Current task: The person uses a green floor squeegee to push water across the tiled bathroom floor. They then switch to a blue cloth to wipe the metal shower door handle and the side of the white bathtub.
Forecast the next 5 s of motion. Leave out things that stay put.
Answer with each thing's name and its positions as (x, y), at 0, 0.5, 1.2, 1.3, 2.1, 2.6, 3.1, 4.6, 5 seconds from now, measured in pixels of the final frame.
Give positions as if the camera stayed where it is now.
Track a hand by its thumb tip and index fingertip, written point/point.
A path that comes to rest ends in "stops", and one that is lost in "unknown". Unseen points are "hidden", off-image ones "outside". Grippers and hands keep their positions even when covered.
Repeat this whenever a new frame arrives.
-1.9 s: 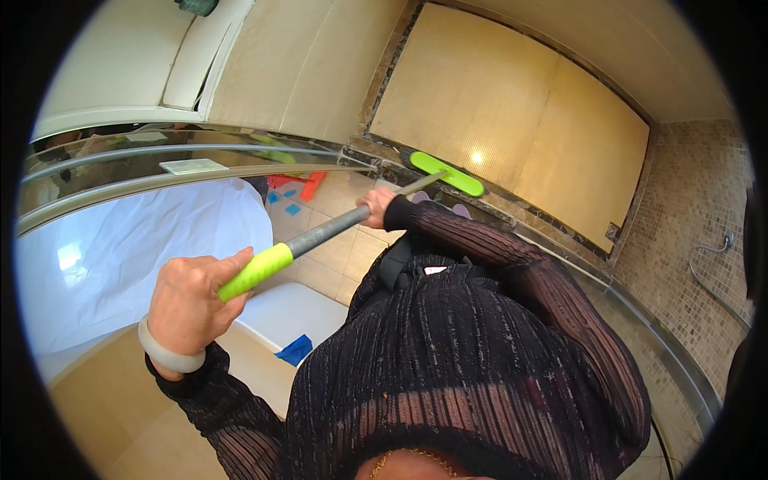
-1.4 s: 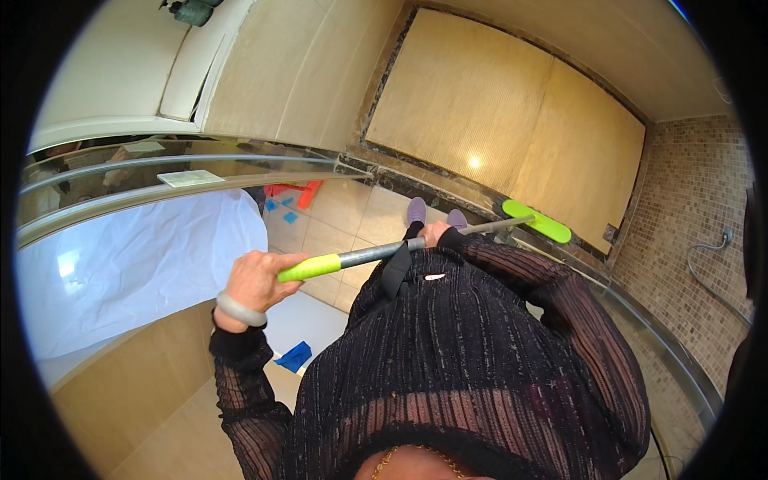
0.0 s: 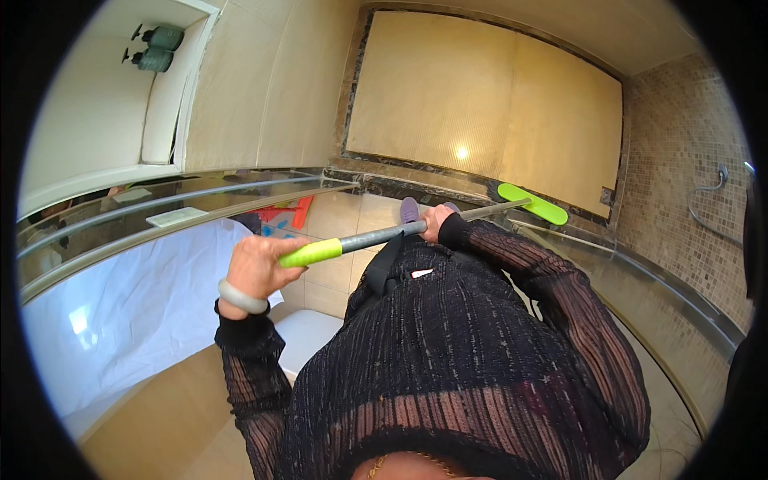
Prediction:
green flat mop with metal handle: (408, 228) (369, 210) (463, 196) (496, 202) (463, 191) (571, 206) (444, 216) (536, 151) (442, 197)
left hand: (300, 267)/(307, 243) (251, 279)/(257, 249) (382, 217)/(379, 200) (434, 216)/(430, 203) (350, 224)/(338, 209) (505, 214)/(496, 199) (320, 268)/(308, 259) (450, 210)/(430, 201) (336, 281)/(331, 274)
right hand: (421, 231)/(425, 228) (370, 207)/(377, 203) (470, 197)/(476, 190) (505, 197)/(507, 192) (420, 202)/(423, 198) (535, 200)/(538, 196) (400, 237)/(404, 230) (502, 161)/(502, 158) (403, 212)/(409, 215)

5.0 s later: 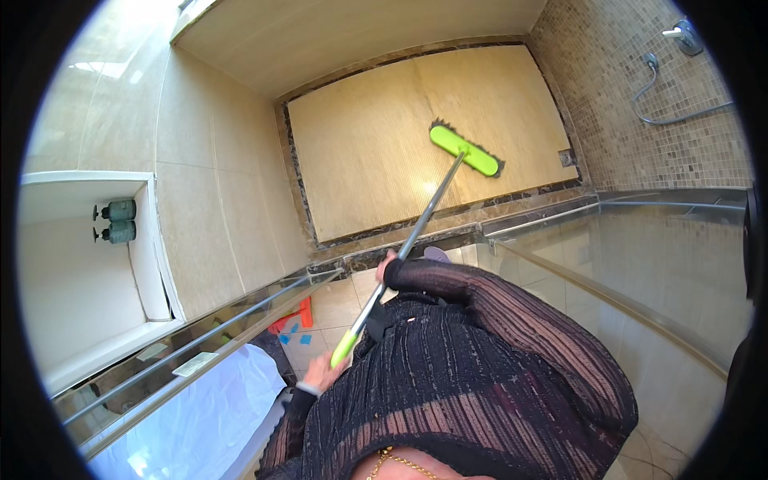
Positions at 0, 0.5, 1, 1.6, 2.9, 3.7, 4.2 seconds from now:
green flat mop with metal handle: (406, 250) (424, 170) (380, 238) (367, 183) (335, 258) (306, 192) (336, 294)
left hand: (348, 362)/(343, 357) (386, 248)/(389, 266) (337, 341)/(346, 359) (359, 237)/(365, 238) (327, 336)/(331, 322) (308, 239)/(315, 238) (333, 397)/(345, 390)
right hand: (381, 278)/(388, 277) (406, 198)/(407, 199) (368, 276)/(368, 276) (367, 212)/(364, 211) (338, 286)/(341, 285) (313, 220)/(313, 218) (352, 330)/(347, 325)

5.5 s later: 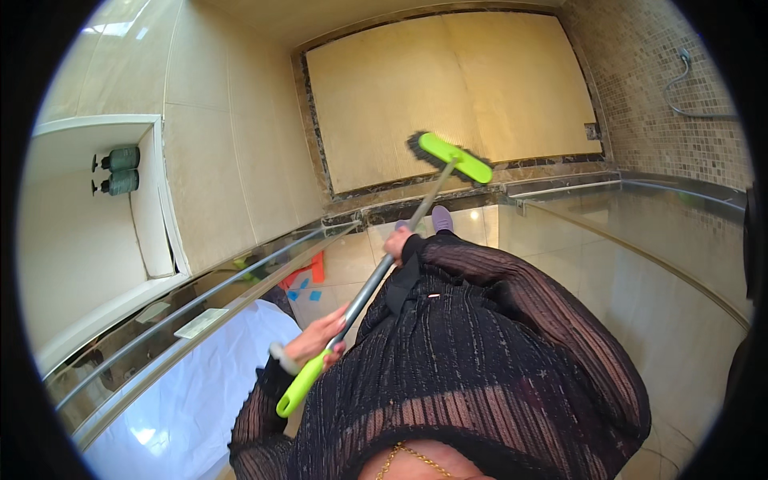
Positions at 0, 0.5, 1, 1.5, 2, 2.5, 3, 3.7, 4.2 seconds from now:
green flat mop with metal handle: (384, 266) (400, 258) (366, 263) (441, 223) (459, 196) (556, 172) (410, 228) (399, 254) (305, 314)
left hand: (346, 324)/(350, 307) (368, 309)/(371, 288) (340, 342)/(337, 298) (395, 286)/(398, 253) (376, 263)/(377, 236) (485, 212)/(488, 184) (327, 314)/(328, 283) (341, 329)/(342, 303) (281, 406)/(260, 385)
right hand: (396, 263)/(392, 257) (416, 246)/(415, 241) (381, 255)/(381, 251) (450, 211)/(450, 208) (427, 215)/(430, 211) (513, 174)/(515, 170) (372, 264)/(372, 259) (407, 235)/(408, 235) (323, 299)/(319, 296)

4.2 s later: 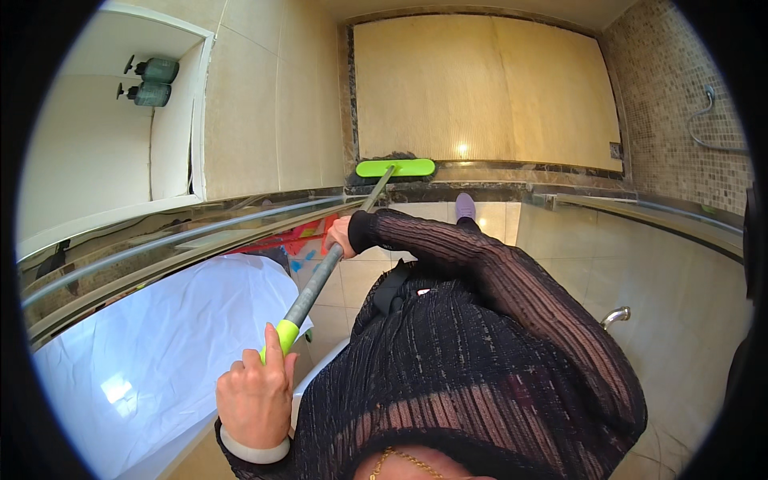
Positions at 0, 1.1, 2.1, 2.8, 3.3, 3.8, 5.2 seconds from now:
green flat mop with metal handle: (330, 260) (346, 280) (375, 273) (428, 268) (364, 305) (373, 297) (415, 287)
left hand: (290, 361)/(268, 329) (265, 384)/(242, 354) (332, 382)/(318, 370) (374, 346)/(367, 333) (317, 384)/(306, 378) (320, 367)/(311, 360) (367, 351)/(355, 347)
right hand: (345, 256)/(341, 252) (343, 251)/(357, 251) (358, 254)/(368, 249) (423, 237)/(432, 240) (377, 282)/(374, 279) (386, 277)/(386, 269) (424, 262)/(426, 254)

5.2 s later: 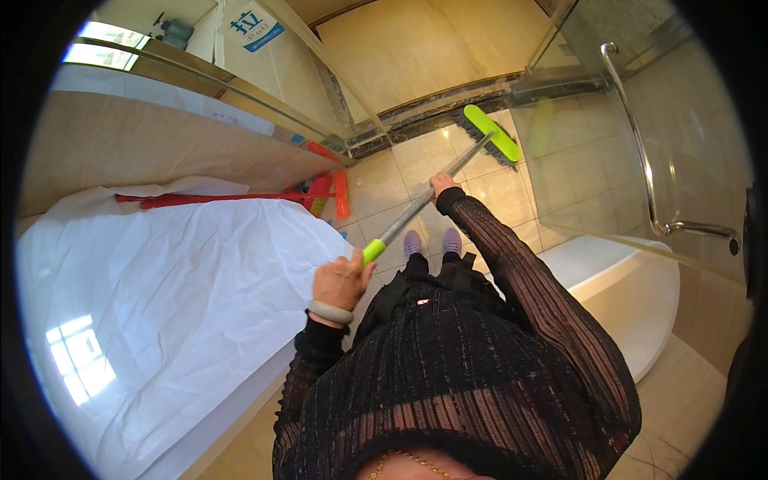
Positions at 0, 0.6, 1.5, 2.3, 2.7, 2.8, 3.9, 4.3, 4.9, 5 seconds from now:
green flat mop with metal handle: (422, 200) (377, 264) (372, 261) (382, 272) (315, 306) (323, 296) (372, 247) (394, 237) (352, 240) (343, 240)
left hand: (370, 268)/(353, 265) (308, 345)/(295, 331) (283, 332)/(272, 308) (309, 347)/(301, 328) (274, 397)/(263, 384) (281, 388)/(270, 374) (277, 287)/(276, 271) (293, 277)/(298, 281) (248, 285)/(245, 281) (247, 280)/(239, 277)
right hand: (429, 196)/(430, 186) (387, 262)/(386, 255) (369, 267)/(372, 253) (390, 267)/(393, 258) (333, 298)/(330, 294) (343, 287)/(339, 282) (391, 235)/(395, 229) (402, 233)/(407, 229) (370, 233)/(373, 230) (366, 233)/(371, 231)

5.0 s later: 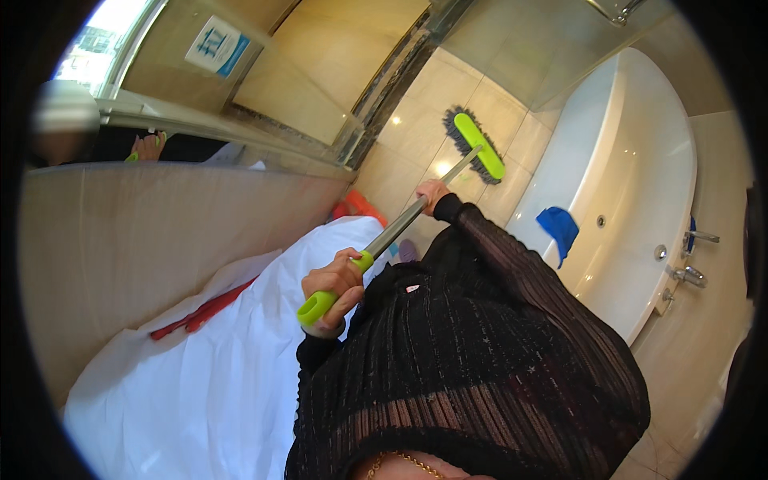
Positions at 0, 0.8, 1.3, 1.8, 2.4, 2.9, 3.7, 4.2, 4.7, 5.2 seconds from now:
green flat mop with metal handle: (413, 210) (374, 258) (403, 263) (406, 264) (386, 269) (319, 303) (323, 297) (323, 301) (282, 289) (275, 292)
left hand: (359, 296)/(347, 302) (307, 359)/(308, 356) (345, 361)/(334, 362) (343, 359)/(336, 356) (315, 351)/(301, 353) (254, 415)/(248, 404) (252, 385)/(244, 387) (280, 373)/(278, 374) (239, 344)/(240, 350) (235, 340)/(233, 342)
right hand: (417, 206)/(421, 201) (387, 246)/(383, 238) (412, 247)/(410, 241) (413, 252)/(412, 246) (402, 250)/(403, 246) (330, 283)/(331, 279) (334, 272)/(339, 272) (329, 280)/(334, 279) (300, 276)/(300, 273) (296, 277)/(296, 273)

